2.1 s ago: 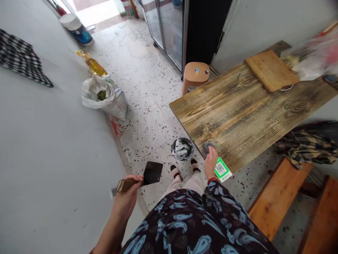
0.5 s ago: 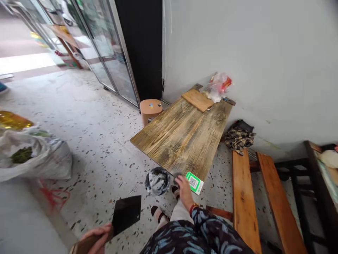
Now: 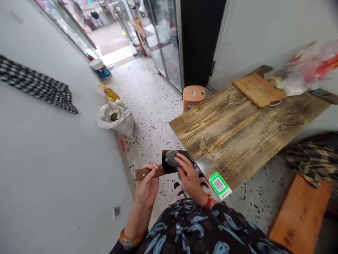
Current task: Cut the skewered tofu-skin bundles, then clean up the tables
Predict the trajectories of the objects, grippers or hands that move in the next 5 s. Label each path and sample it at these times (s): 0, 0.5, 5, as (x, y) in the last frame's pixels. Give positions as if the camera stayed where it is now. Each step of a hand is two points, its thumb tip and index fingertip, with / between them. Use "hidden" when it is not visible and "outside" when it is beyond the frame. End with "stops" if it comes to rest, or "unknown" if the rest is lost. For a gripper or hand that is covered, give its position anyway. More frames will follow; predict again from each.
cleaver with wooden handle: (164, 165) (161, 184) hidden
dark grey wiping cloth: (172, 158) (191, 163) (224, 135)
left hand: (154, 169)/(151, 169) (160, 199)/(157, 200) unknown
right hand: (182, 169)/(177, 159) (195, 160)/(190, 158) (230, 143)/(223, 137)

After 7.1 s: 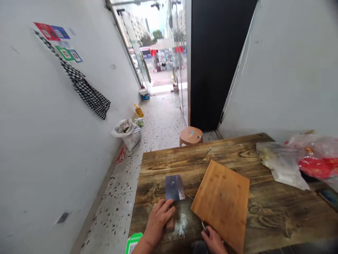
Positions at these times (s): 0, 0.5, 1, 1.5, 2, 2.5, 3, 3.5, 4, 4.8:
cleaver with wooden handle: (174, 193) (142, 213) (140, 214) (93, 235) outside outside (136, 199) (200, 202) (201, 207) (194, 197)
dark grey wiping cloth: (200, 248) (170, 250) outside outside (105, 227) (76, 252) (196, 248) outside hidden hidden
bamboo cutting board: (223, 202) (213, 210) (202, 219) (202, 219) (202, 219) (202, 219) (202, 219) (208, 209) (208, 211) (202, 209)
left hand: (169, 214)/(175, 211) (135, 242)/(141, 234) (134, 232)/(136, 223) outside outside outside (118, 236)/(122, 222) (186, 224)/(187, 214) (180, 231)/(178, 222) (176, 207)/(180, 208)

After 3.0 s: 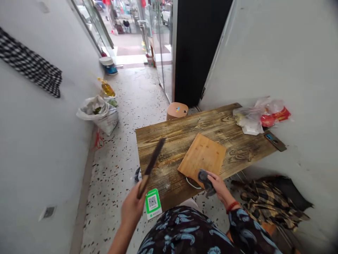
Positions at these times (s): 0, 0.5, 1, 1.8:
cleaver with wooden handle: (152, 162) (202, 155) (202, 159) (196, 154)
dark grey wiping cloth: (206, 181) (222, 192) hidden hidden
left hand: (146, 190)/(144, 181) (194, 171)/(194, 166) (191, 177)/(187, 173) (183, 164)/(185, 164)
right hand: (208, 176)/(205, 173) (219, 180)/(216, 184) (214, 182)/(212, 187) (204, 183)/(199, 187)

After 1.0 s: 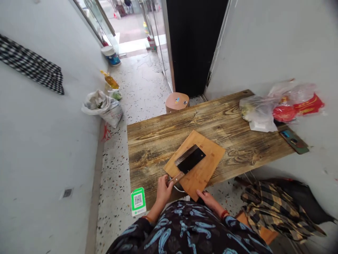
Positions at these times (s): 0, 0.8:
cleaver with wooden handle: (187, 162) (182, 156)
left hand: (172, 182)/(169, 177) (166, 167)/(169, 167)
right hand: (196, 191)/(194, 194) (184, 191)/(180, 194)

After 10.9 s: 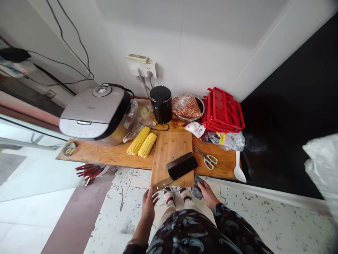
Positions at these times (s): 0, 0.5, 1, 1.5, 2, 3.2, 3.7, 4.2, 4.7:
cleaver with wooden handle: (178, 169) (179, 164) (174, 151) (177, 155) stops
dark grey wiping cloth: hidden (195, 187) (206, 176) (216, 167) (218, 158) (220, 160) (212, 158) (189, 146) (226, 143)
bamboo cutting board: (173, 159) (175, 157) (178, 158) stops
scissors with pale handles: (207, 159) (207, 159) (207, 159) (207, 159) (215, 157) (218, 162) (215, 167) (191, 152) (196, 144)
left hand: (154, 184)/(154, 186) (163, 184)/(159, 178) (164, 179)/(158, 179) (163, 177)/(163, 179) (171, 178)/(170, 181) (156, 228)/(156, 231) (149, 249)/(151, 251) (149, 241)/(149, 242) (169, 203)/(169, 202)

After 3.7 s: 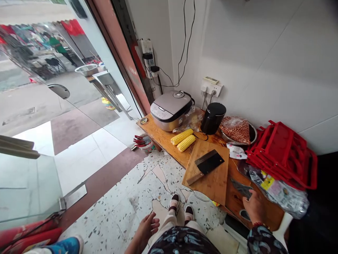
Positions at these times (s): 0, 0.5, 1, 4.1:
dark grey wiping cloth: (244, 190) (224, 159) (273, 182) hidden
scissors with pale handles: (243, 202) (223, 167) (232, 162) hidden
left hand: (156, 211)/(156, 215) (159, 206)/(158, 208) (184, 193)/(184, 193) unknown
right hand: (248, 197)/(251, 191) (229, 165)/(225, 158) (280, 188)/(277, 179) unknown

